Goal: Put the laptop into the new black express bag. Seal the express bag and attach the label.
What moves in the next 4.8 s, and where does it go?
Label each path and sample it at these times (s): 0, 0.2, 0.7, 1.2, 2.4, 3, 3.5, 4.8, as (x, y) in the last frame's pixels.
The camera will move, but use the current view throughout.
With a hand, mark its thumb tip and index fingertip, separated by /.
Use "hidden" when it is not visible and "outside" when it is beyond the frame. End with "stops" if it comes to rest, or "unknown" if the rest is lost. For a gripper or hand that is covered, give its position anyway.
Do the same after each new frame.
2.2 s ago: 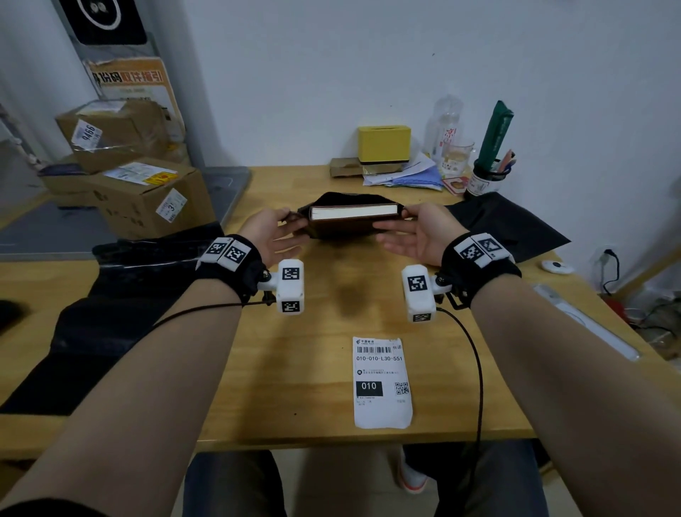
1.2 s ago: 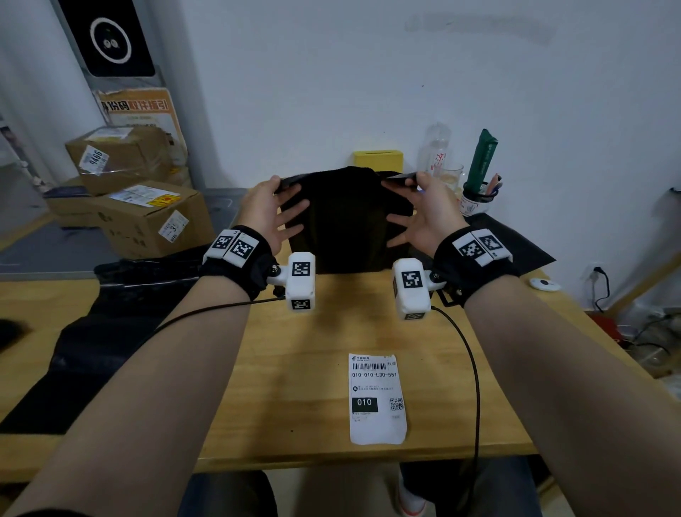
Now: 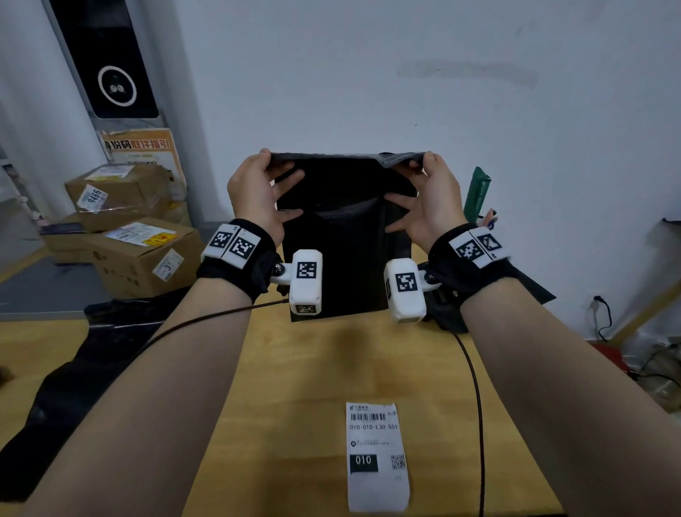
black express bag: (343, 235) (339, 212) (347, 229) (343, 284) (341, 304) (348, 307) stops
left hand: (267, 156)/(276, 158) (278, 154)/(286, 156) (296, 207)/(299, 209) (288, 294)/(292, 297) (300, 353)/(299, 354) (316, 352)/(316, 346) (331, 335)/(330, 328) (337, 333)/(336, 330)
right hand: (425, 157)/(408, 167) (407, 155)/(389, 158) (409, 211)/(395, 211) (408, 282)/(403, 291) (341, 312)/(339, 324) (324, 342)/(321, 348) (338, 335)/(335, 332) (339, 321)/(341, 326)

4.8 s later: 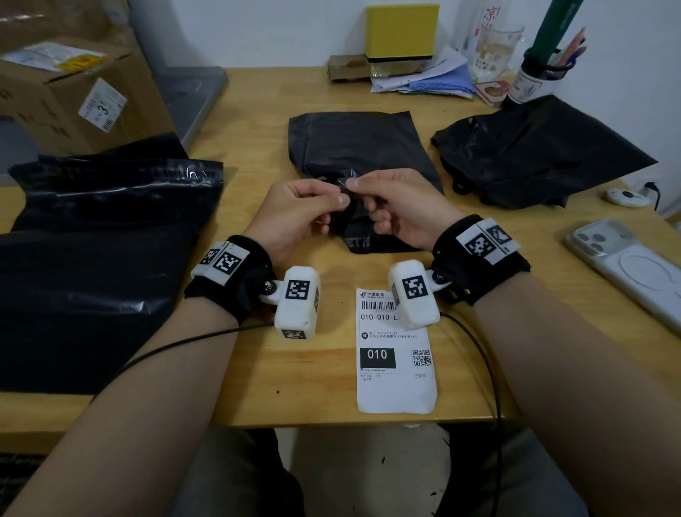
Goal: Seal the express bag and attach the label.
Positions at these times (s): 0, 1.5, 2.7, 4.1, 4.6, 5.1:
black express bag: (362, 162) (363, 163) (357, 170) (367, 181) (370, 183) (371, 188)
clear adhesive backing strip: hidden (346, 183) (389, 195) (460, 221) hidden hidden
left hand: (344, 202)/(344, 198) (334, 188)/(332, 201) (293, 208)/(282, 211) (292, 227)/(281, 223) (294, 225)/(303, 221) (281, 211)/(287, 223)
right hand: (348, 185)/(351, 192) (340, 177)/(342, 206) (418, 177)/(425, 193) (457, 216)/(481, 230) (519, 173)/(521, 182) (495, 192)/(493, 204)

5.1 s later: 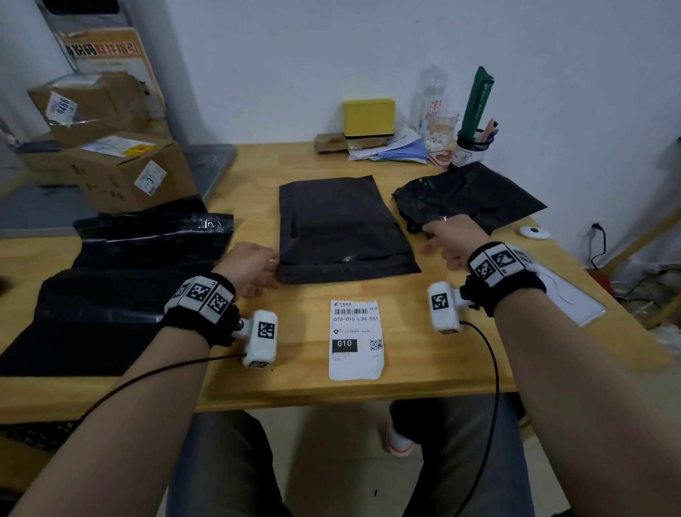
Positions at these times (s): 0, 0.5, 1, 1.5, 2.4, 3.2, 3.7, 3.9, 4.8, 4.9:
black express bag: (340, 229) (341, 227) (341, 227) (337, 227) (333, 221) (332, 225) (331, 227) (332, 226) (328, 216) (326, 216)
clear adhesive backing strip: hidden hidden hidden hidden hidden (421, 249) hidden hidden (350, 237) (346, 236)
left hand: (277, 246)/(281, 255) (286, 239)/(288, 244) (274, 248)/(291, 246) (274, 265)/(292, 254) (279, 265)/(276, 265) (274, 272)/(263, 278) (275, 278)/(254, 281) (277, 273)/(252, 278) (321, 230)/(334, 243) (317, 229)/(331, 242)
right hand: (429, 230)/(429, 239) (425, 208)/(431, 225) (440, 233)/(414, 233) (420, 254)/(392, 249) (396, 262)/(401, 264) (394, 261)/(423, 262) (392, 268)/(423, 267) (388, 259)/(416, 265) (333, 212)/(339, 227) (329, 212)/(334, 227)

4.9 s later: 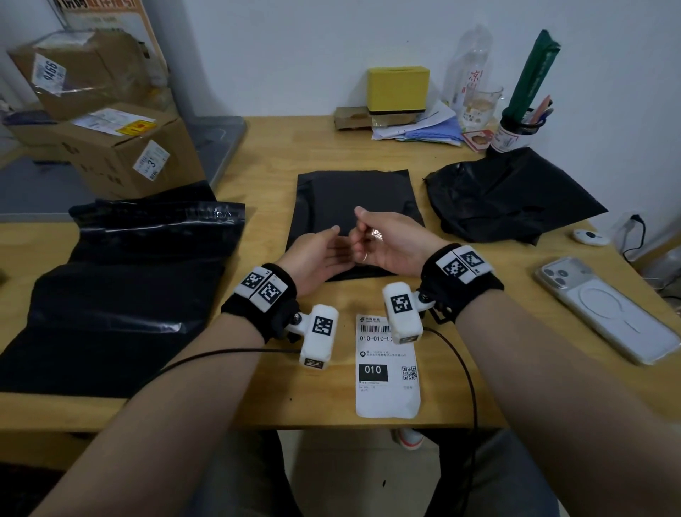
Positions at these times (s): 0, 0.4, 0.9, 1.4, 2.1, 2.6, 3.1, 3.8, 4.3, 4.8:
black express bag: (352, 213) (356, 217) (356, 222) (357, 222) (354, 224) (355, 226) (352, 227) (355, 225) stops
clear adhesive backing strip: (375, 239) (370, 261) (370, 271) (389, 253) (382, 260) (385, 260) (416, 239) hidden hidden hidden
left hand: (341, 228)/(357, 243) (327, 230)/(346, 243) (295, 226)/(311, 245) (327, 215)/(344, 231) (326, 244)/(349, 250) (289, 254)/(305, 253) (287, 225)/(307, 232) (327, 243)/(344, 255) (322, 241)/(342, 255) (316, 232)/(338, 254)
right hand: (356, 210)/(362, 228) (354, 228)/(360, 242) (359, 229)/(366, 243) (372, 224)/(381, 239) (360, 238)/(370, 251) (364, 240)/(374, 252) (393, 214)/(404, 228) (385, 256)/(376, 255) (427, 237)/(417, 240) (346, 239)/(338, 254)

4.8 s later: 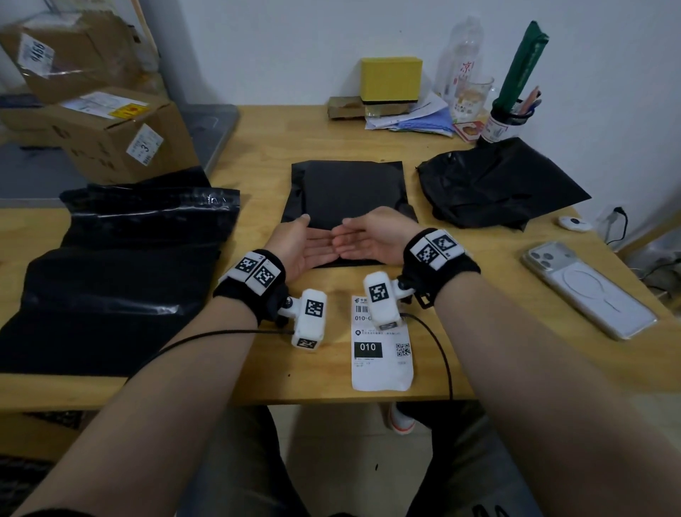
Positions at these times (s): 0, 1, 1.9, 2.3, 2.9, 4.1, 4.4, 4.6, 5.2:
white shipping label: (382, 343) (382, 343) (382, 343) (382, 343) (381, 338) (357, 164) (357, 178) (355, 181) (352, 188)
left hand: (311, 216)/(333, 239) (305, 205)/(324, 219) (291, 243)/(304, 255) (354, 289)/(345, 300) (365, 292)/(360, 293) (336, 128)/(328, 133) (344, 150)/(323, 157) (341, 159)/(323, 163) (338, 166)/(319, 174)
right hand: (341, 223)/(333, 238) (370, 203)/(360, 215) (427, 236)/(425, 245) (405, 281)/(409, 296) (384, 311)/(413, 304) (376, 200)/(386, 204) (377, 205)/(396, 207) (375, 203)/(393, 204) (371, 210)/(391, 204)

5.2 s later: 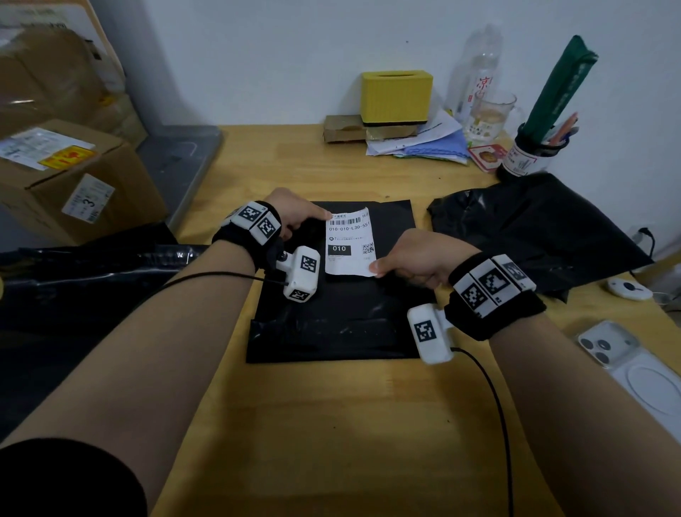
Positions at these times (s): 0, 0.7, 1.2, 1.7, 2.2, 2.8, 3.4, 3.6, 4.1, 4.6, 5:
left hand: (334, 212)/(311, 219) (335, 219)/(312, 224) (336, 222)/(321, 225) (332, 186)/(343, 207) (328, 196)/(346, 223) (295, 162)/(307, 188) (361, 201)/(367, 230) (358, 194)/(365, 217) (331, 174)/(335, 194) (334, 200)/(350, 233) (340, 224)/(343, 262)
right hand: (374, 275)/(400, 273) (371, 277)/(395, 276) (368, 277)/(391, 282) (383, 198)/(403, 215) (394, 206)/(410, 225) stops

